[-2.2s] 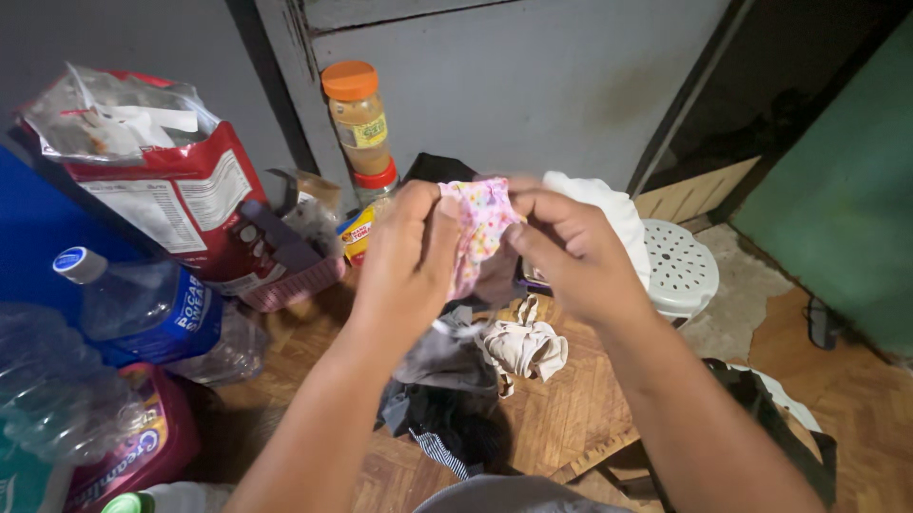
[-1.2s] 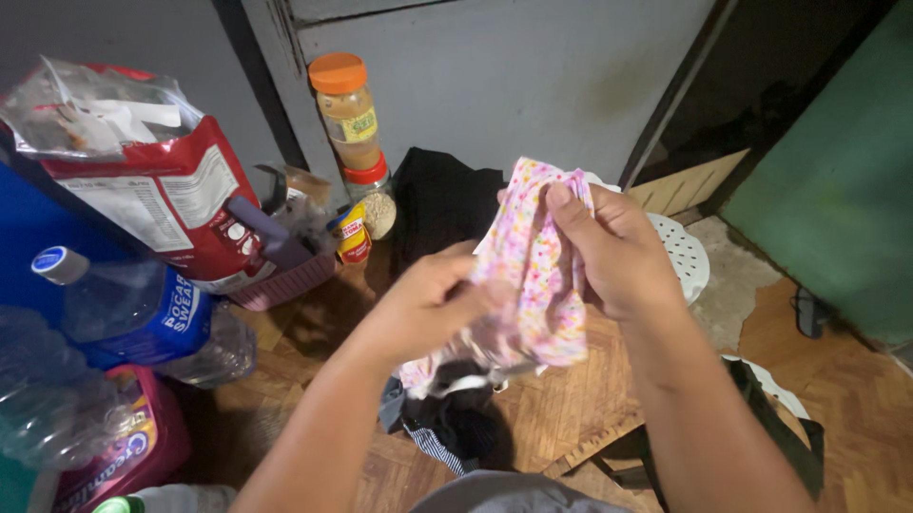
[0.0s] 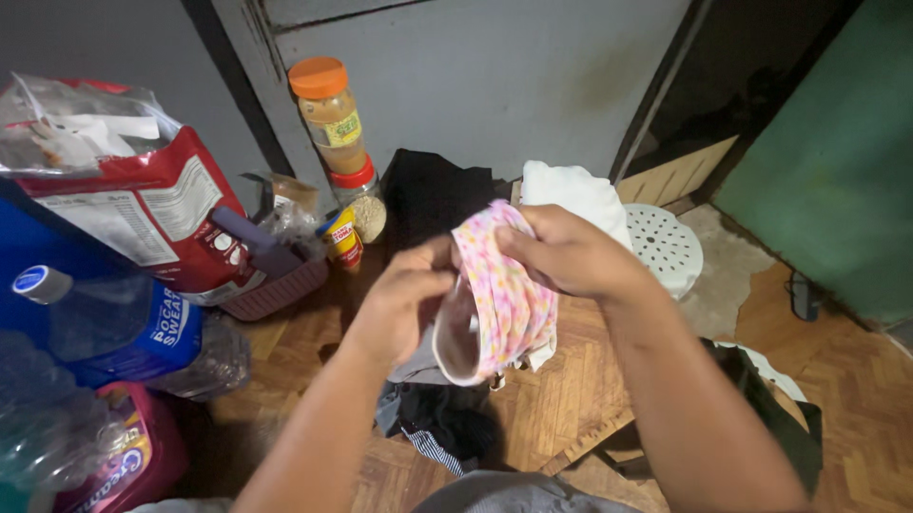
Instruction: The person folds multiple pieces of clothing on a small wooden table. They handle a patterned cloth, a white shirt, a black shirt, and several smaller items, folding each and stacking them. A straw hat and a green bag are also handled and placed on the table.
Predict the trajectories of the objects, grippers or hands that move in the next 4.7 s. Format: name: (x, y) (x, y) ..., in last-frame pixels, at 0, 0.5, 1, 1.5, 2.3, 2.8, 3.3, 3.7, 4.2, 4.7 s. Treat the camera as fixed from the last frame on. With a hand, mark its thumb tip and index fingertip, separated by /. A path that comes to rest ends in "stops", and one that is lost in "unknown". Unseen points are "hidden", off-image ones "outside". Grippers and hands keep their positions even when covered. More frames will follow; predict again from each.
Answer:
pink floral underwear: (502, 292) (451, 255) (528, 193) (566, 194) (589, 196) stops
cream bra: (534, 355) (534, 355) (534, 355) (534, 355) (483, 280) (475, 265) (484, 252) (512, 267) (498, 275) (456, 274)
left hand: (453, 281)/(476, 262) (429, 267)/(426, 227) (420, 299)/(413, 276) (452, 329)/(445, 308) (472, 279)/(458, 261) (406, 205)/(411, 195) (365, 200)/(391, 176) (412, 231)/(385, 202) (488, 266)/(468, 244) (387, 222)/(421, 218)
right hand: (501, 244)/(486, 252) (484, 236)/(460, 246) (544, 183)/(551, 195) (581, 194)/(594, 197) (543, 240)/(549, 234) (551, 232)/(538, 233) (463, 348)/(456, 303) (516, 231)/(505, 223) (495, 210)/(487, 219) (475, 256)/(468, 262)

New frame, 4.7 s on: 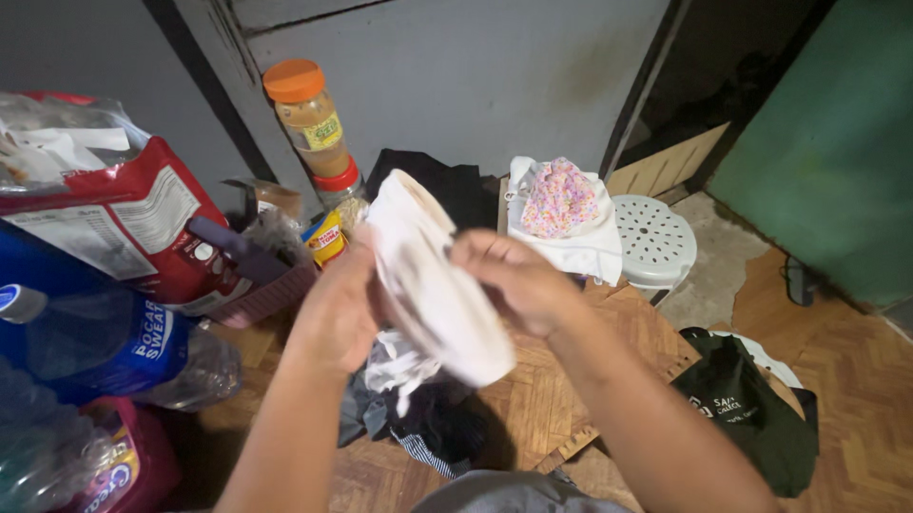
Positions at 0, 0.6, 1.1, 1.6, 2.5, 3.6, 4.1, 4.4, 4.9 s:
cream bra: (432, 281) (389, 285) (448, 298) (490, 260) (587, 175) (612, 284) (599, 337) (619, 324) (583, 348)
left hand: (362, 232)/(399, 226) (291, 216)/(329, 210) (411, 276)/(432, 246) (381, 266)/(377, 252) (538, 177)/(519, 166) (565, 289)/(561, 282) (554, 339)/(537, 315) (548, 333)/(537, 305) (400, 332)/(383, 314)
right hand: (456, 261)/(450, 267) (516, 303)/(509, 320) (483, 287)/(472, 273) (484, 247)/(485, 226) (586, 180)/(584, 188) (594, 296)/(598, 286) (591, 337)/(621, 318) (566, 348)/(587, 316) (493, 349)/(497, 316)

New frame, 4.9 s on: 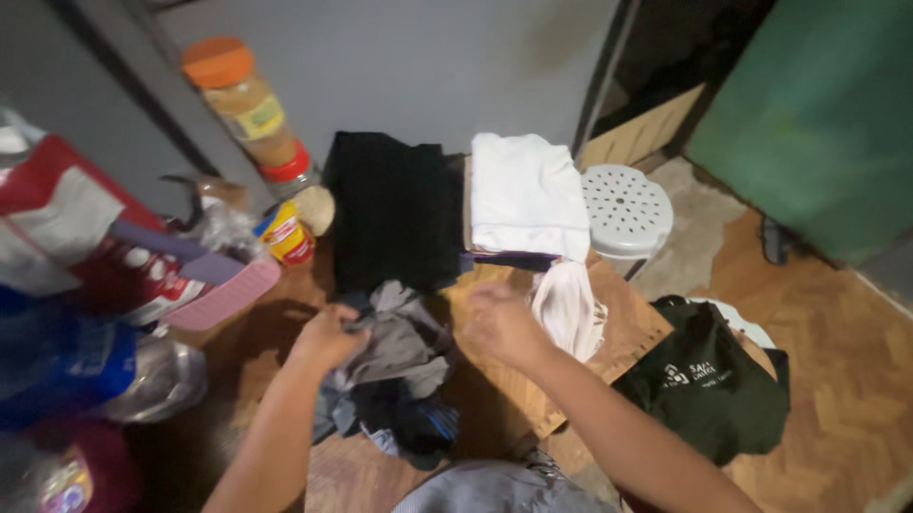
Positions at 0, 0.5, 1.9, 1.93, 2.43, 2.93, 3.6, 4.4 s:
light gray underwear: (392, 339) (300, 334) (215, 307) (220, 304) (202, 326) (224, 332) (216, 333) (294, 366)
left hand: (371, 326)/(351, 308) (240, 255)/(230, 196) (150, 242)/(179, 224) (137, 237)/(170, 225) (115, 302)/(117, 304) (156, 302)/(134, 294) (412, 423)/(421, 403) (315, 307)/(356, 294)
right hand: (467, 336)/(469, 301) (458, 262)/(452, 259) (506, 190)/(498, 187) (504, 189)/(502, 182) (525, 182)/(522, 179) (525, 188)/(516, 162) (565, 215)/(483, 218) (436, 250)/(405, 265)

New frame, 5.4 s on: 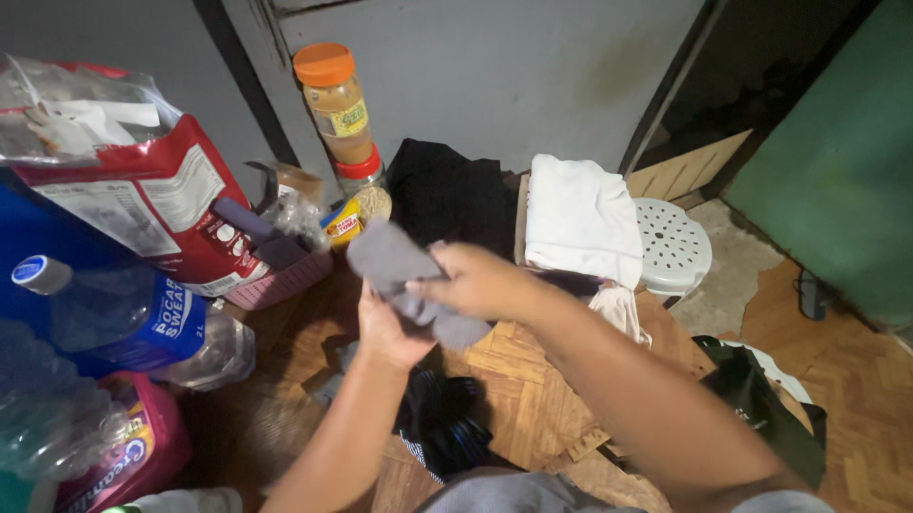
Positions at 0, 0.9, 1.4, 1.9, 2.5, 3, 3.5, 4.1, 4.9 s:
light gray underwear: (414, 282) (519, 306) (521, 328) (513, 348) stops
black briefs with blue-striped waistband: (445, 420) (445, 420) (445, 420) (475, 409) (419, 358) (387, 324) (458, 319) (474, 250) (392, 277)
left hand: (367, 258)/(432, 249) (500, 330)/(465, 282) (484, 341)/(482, 296) (415, 388)/(434, 361) (347, 268)/(357, 264) (289, 264)/(317, 247) (260, 265)/(262, 251) (463, 286)/(446, 216) (302, 195)/(304, 215)
right hand: (414, 281)/(418, 283) (521, 330)/(540, 297) (525, 368)/(525, 326) (446, 401)/(443, 385) (481, 281)/(480, 281) (541, 290)/(530, 290) (583, 236)/(587, 227) (478, 179)/(464, 163) (498, 299)/(526, 292)

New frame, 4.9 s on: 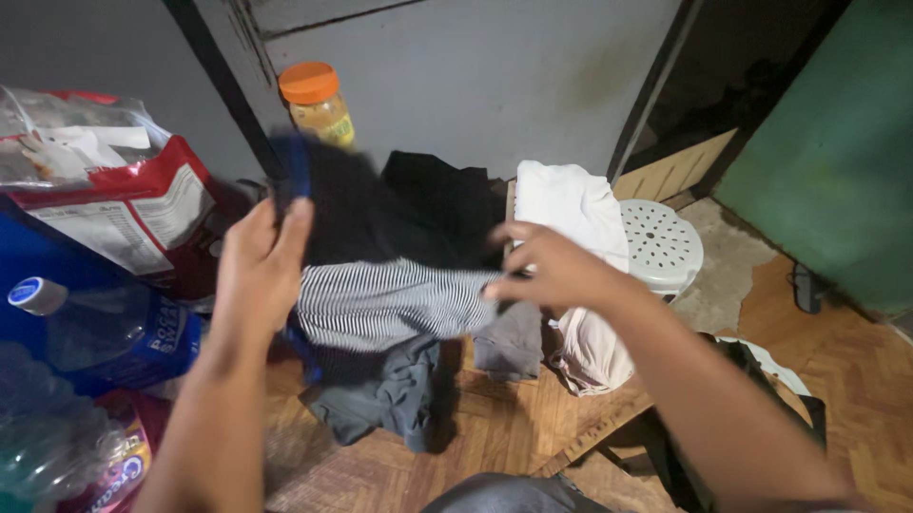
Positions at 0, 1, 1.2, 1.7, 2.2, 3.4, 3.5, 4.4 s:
black briefs with blue-striped waistband: (378, 264) (420, 323) (417, 334) (415, 364) (447, 402) (411, 374) (407, 374) (380, 344)
left hand: (297, 206)/(300, 226) (302, 386)/(298, 347) (290, 369)/(291, 335) (330, 401)/(331, 387) (435, 381)/(423, 370) (406, 404)/(397, 387) (401, 404)/(397, 393) (330, 368)/(335, 350)
right hand: (491, 295)/(518, 287) (542, 283)/(540, 269) (536, 266)/(532, 254) (526, 307)/(510, 306) (546, 386)/(532, 382) (442, 384)/(442, 374) (438, 377)/(436, 364) (396, 362)/(395, 345)

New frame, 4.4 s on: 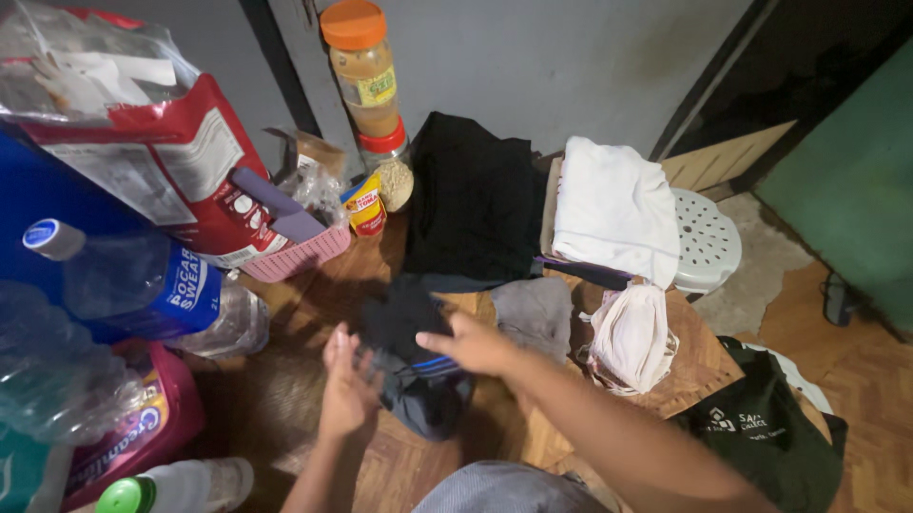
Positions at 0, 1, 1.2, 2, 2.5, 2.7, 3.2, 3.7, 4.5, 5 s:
black briefs with blue-striped waistband: (409, 331) (565, 302) (573, 299) (578, 306) (557, 333) stops
dark gray-green briefs: (424, 399) (424, 399) (424, 399) (424, 399) (424, 399) (442, 376) (423, 375) (431, 408) hidden hidden
left hand: (350, 346)/(356, 326) (526, 324)/(500, 284) (522, 346)/(525, 312) (522, 352)/(519, 319) (421, 339)/(410, 303) (413, 360)/(394, 314) (377, 397)/(380, 394) (346, 278)/(348, 278) (453, 300)/(446, 281) (475, 259)/(453, 257)
right hand: (419, 348)/(417, 328) (555, 320)/(580, 290) (550, 347)/(551, 322) (531, 350)/(536, 307) (521, 356)/(531, 309) (519, 352)/(526, 307) (451, 426)/(445, 420) (521, 244)/(524, 245) (490, 267)/(475, 244) (497, 245)/(507, 243)

